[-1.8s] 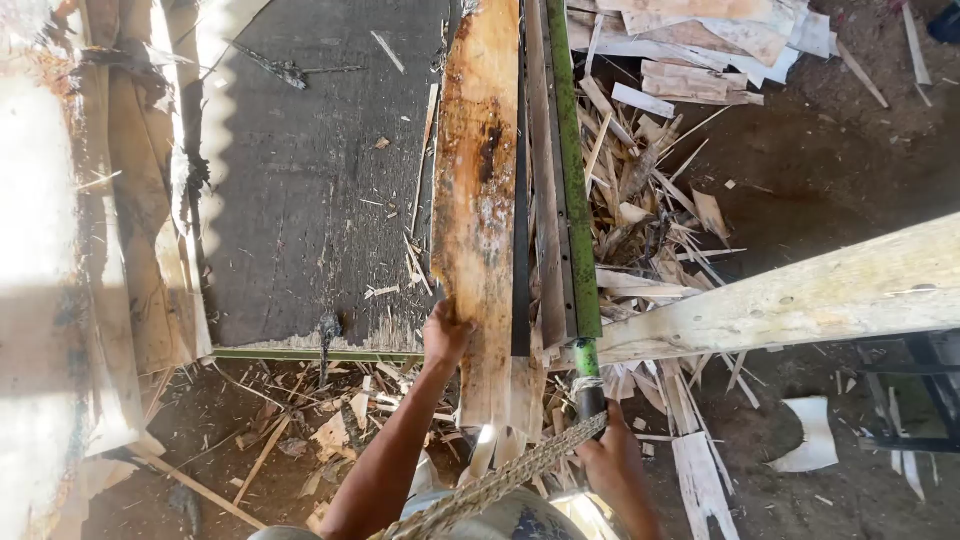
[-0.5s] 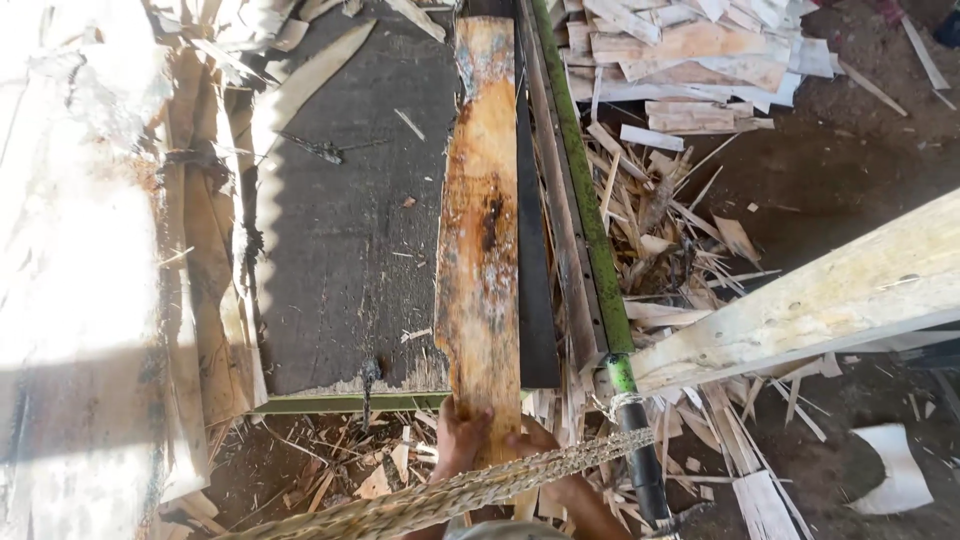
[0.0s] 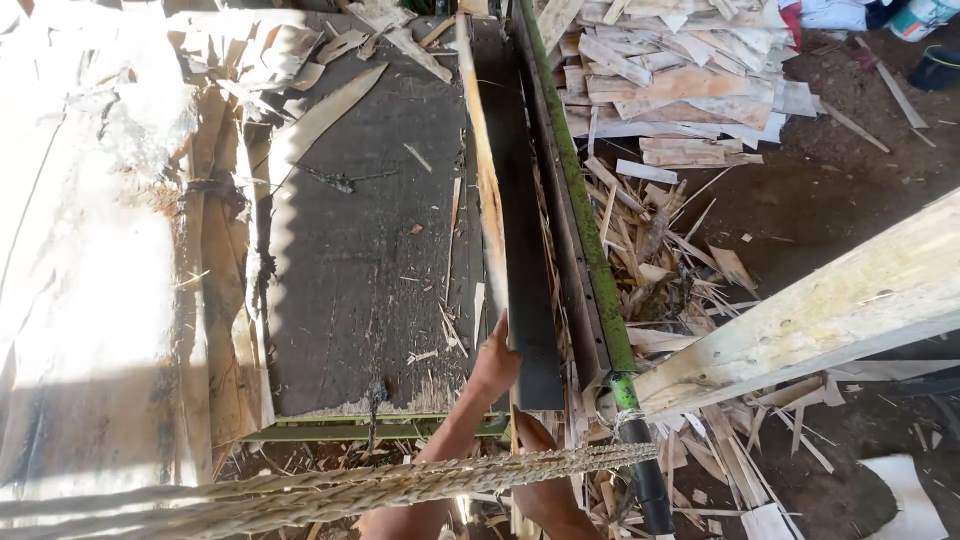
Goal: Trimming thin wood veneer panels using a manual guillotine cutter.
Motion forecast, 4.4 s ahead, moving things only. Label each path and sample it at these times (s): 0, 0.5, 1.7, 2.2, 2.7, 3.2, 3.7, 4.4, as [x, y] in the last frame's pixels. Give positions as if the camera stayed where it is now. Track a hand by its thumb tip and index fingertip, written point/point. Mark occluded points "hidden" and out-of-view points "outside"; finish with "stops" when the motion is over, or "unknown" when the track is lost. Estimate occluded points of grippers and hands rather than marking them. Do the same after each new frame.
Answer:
narrow stained veneer strip: [492, 240] [485, 283] [509, 284] [512, 271] [513, 254] [515, 249] [509, 243] [498, 254]
green guillotine blade arm with black handle: [585, 240] [585, 240] [579, 233] [576, 226] [565, 229] [573, 235] [555, 247] [584, 260]
left hand: [520, 352]/[503, 305] [481, 386]/[472, 348] [496, 452]/[478, 405] [498, 453]/[483, 406] [512, 420]/[491, 377] [514, 390]/[493, 349] [511, 380]/[494, 342] [480, 375]/[478, 353]
right hand: [502, 459]/[512, 408] [488, 459]/[506, 418] [664, 448]/[634, 429] [627, 478]/[630, 431] [626, 483]/[626, 427] [630, 462]/[639, 421] [585, 473]/[598, 451] [648, 458]/[617, 421]

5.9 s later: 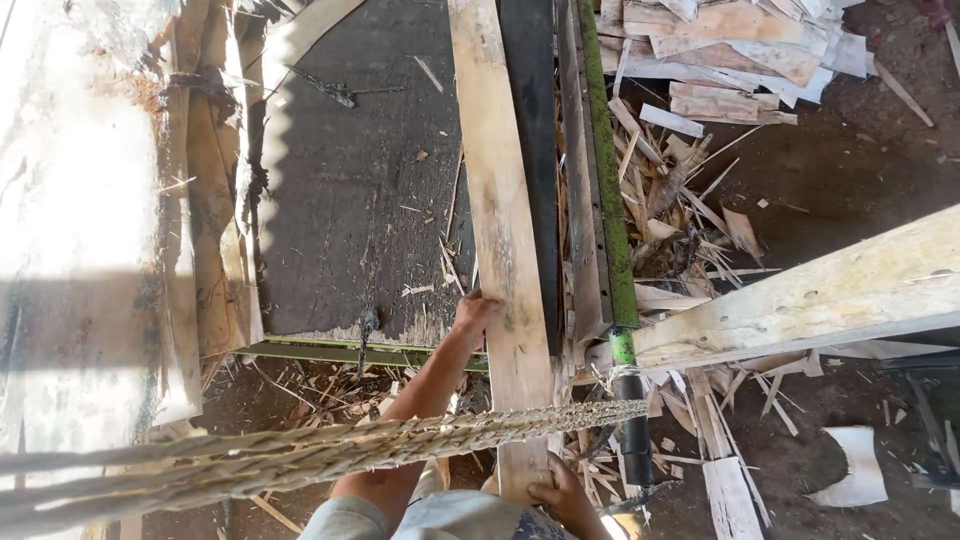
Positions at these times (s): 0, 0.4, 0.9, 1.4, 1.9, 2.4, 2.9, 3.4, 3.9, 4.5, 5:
narrow stained veneer strip: [502, 225] [498, 229] [489, 239] [471, 244] [453, 238] [452, 254] [447, 238] [350, 206] [302, 245] [270, 266] [61, 386]
left hand: [502, 303]/[498, 290] [491, 272]/[483, 270] [496, 271]/[490, 262] [473, 268]/[469, 261] [453, 253]/[453, 249] [437, 253]/[434, 244] [442, 246]/[431, 233] [316, 228]/[292, 215] [194, 258]/[171, 253] [200, 289]/[187, 287] [232, 342]/[217, 343]
right hand: [532, 485]/[542, 456] [551, 492]/[561, 456] [563, 516]/[576, 489] [576, 505]/[580, 487] [578, 486]/[584, 466] [597, 509]/[600, 489] outside/[626, 525] [597, 447]/[602, 439] [591, 372]/[602, 356] [602, 376]/[606, 353] unknown

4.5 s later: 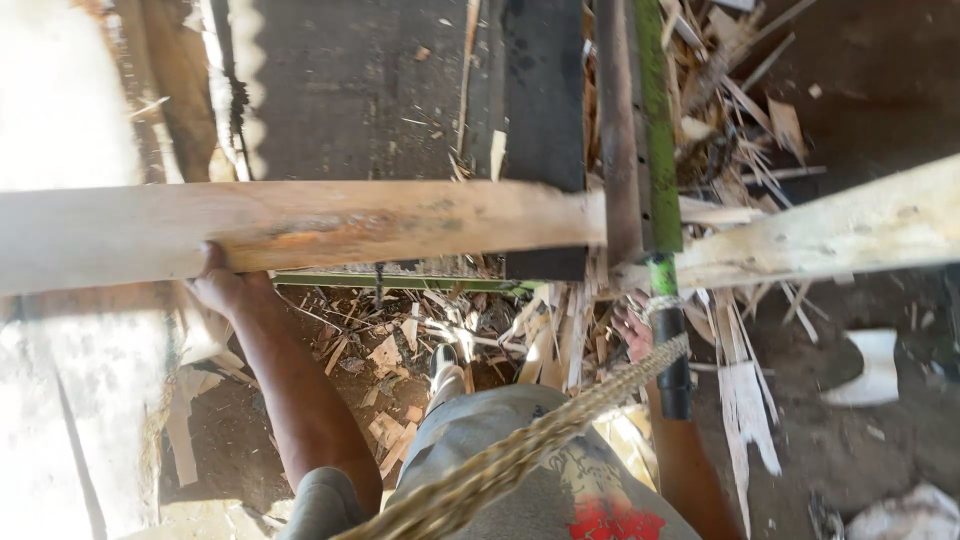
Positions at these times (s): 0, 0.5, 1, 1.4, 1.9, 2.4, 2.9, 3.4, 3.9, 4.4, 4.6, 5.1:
narrow stained veneer strip: [278, 225] [52, 388] outside outside stops
split veneer panel with rusty bark edge: hidden [50, 180] [50, 180] [50, 180] [50, 180] [50, 180] [50, 180] [50, 227] [31, 205] [79, 224] [133, 203] [161, 215]
left hand: [203, 239]/[188, 234] [246, 294]/[230, 293] outside outside [58, 483]/[33, 500] [27, 499]/[5, 528] [3, 472]/outside outside outside outside/[26, 532] [71, 512]/[67, 500] [96, 500]/[111, 481]

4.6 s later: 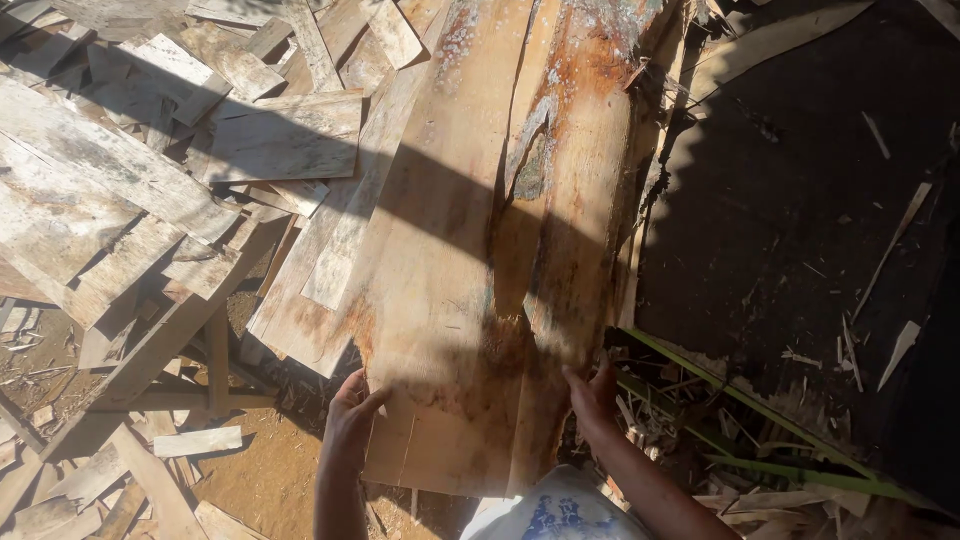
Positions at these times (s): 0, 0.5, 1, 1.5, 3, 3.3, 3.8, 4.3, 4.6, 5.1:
wide veneer panel with jagged notch: [442, 233] [450, 244] [475, 237] [487, 238] [486, 246] [481, 246] [475, 257] [454, 276] [404, 288] [461, 271]
split veneer panel with rusty bark edge: [573, 225] [586, 246] [625, 246] [628, 247] [611, 255] [604, 255] [601, 272] [589, 280] [571, 287] [589, 285]
left hand: [385, 387]/[375, 372] [402, 393]/[403, 384] [459, 385]/[462, 385] [453, 370]/[452, 387] [419, 327]/[447, 331] [446, 313]/[449, 310] [453, 323]/[452, 319] [441, 340]/[439, 332] [401, 369]/[399, 362] [446, 339]/[445, 329]
right hand: [562, 367]/[600, 348] [589, 383]/[607, 364] [649, 376]/[658, 365] [651, 385]/[664, 376] [548, 335]/[548, 300] [546, 321]/[549, 291] [532, 286]/[525, 252] [511, 287]/[501, 263] [495, 297]/[484, 269] [516, 362]/[515, 325]

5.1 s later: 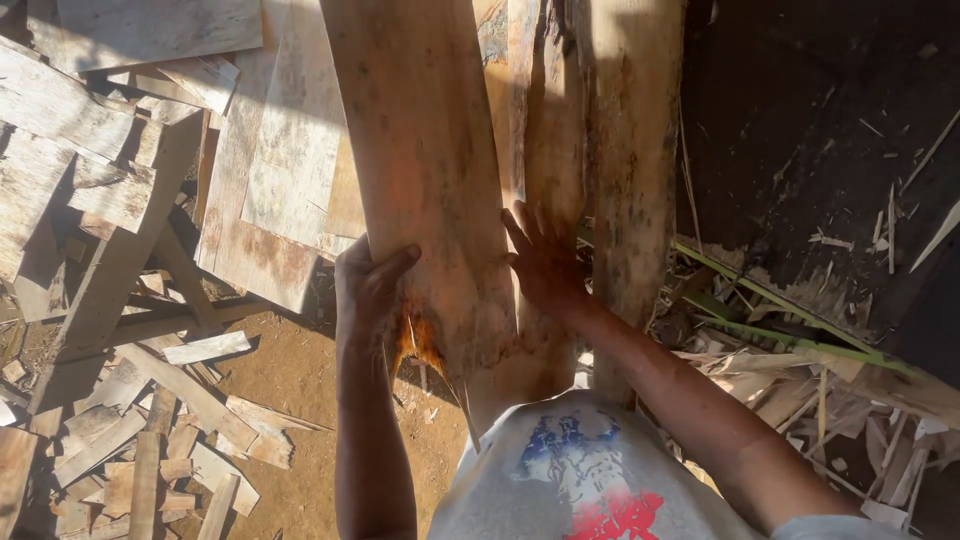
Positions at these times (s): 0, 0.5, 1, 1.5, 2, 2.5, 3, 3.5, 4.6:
wide veneer panel with jagged notch: [425, 158] [387, 164] [427, 363] outside outside outside outside outside outside
split veneer panel with rusty bark edge: [607, 150] [636, 160] [689, 149] [683, 141] stops
left hand: [411, 251]/[410, 234] [388, 357]/[381, 327] outside/[354, 497] [867, 440]/[878, 395] [802, 421]/[796, 431] [834, 427]/[817, 420] [891, 459]/[877, 448] [885, 432]/[878, 414] [904, 388]/[897, 368]
right hand: [506, 255]/[506, 211] [524, 273]/[538, 225] [570, 300]/[589, 245] outside/[763, 522] [786, 494]/[797, 485] outside outside outside outside

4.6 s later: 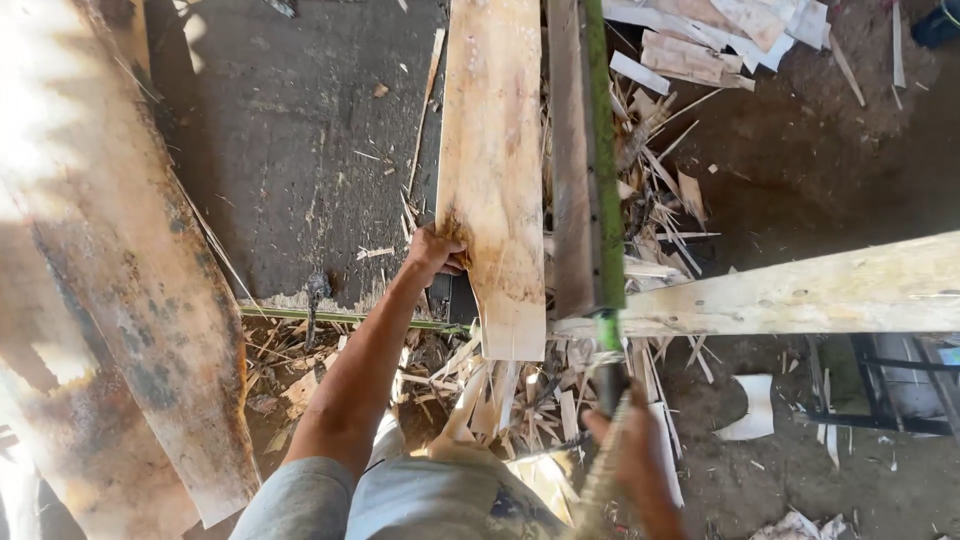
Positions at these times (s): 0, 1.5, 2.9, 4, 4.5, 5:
green guillotine blade arm with black handle: [597, 172] [576, 188] stops
wide veneer panel with jagged notch: [494, 143] [467, 151] [466, 194] [174, 209] outside hidden
split veneer panel with rusty bark edge: [113, 262] [113, 262] [113, 262] [113, 262] [113, 262] [35, 300]
left hand: [463, 246]/[458, 236] [430, 217]/[429, 205] [439, 253]/[438, 250] [289, 345]/[277, 335] outside [143, 509]/[77, 522]
right hand: [589, 414]/[609, 387] [499, 415]/[516, 362] [479, 421]/[478, 382] [453, 410]/[452, 402] outside [266, 456]/[269, 435]

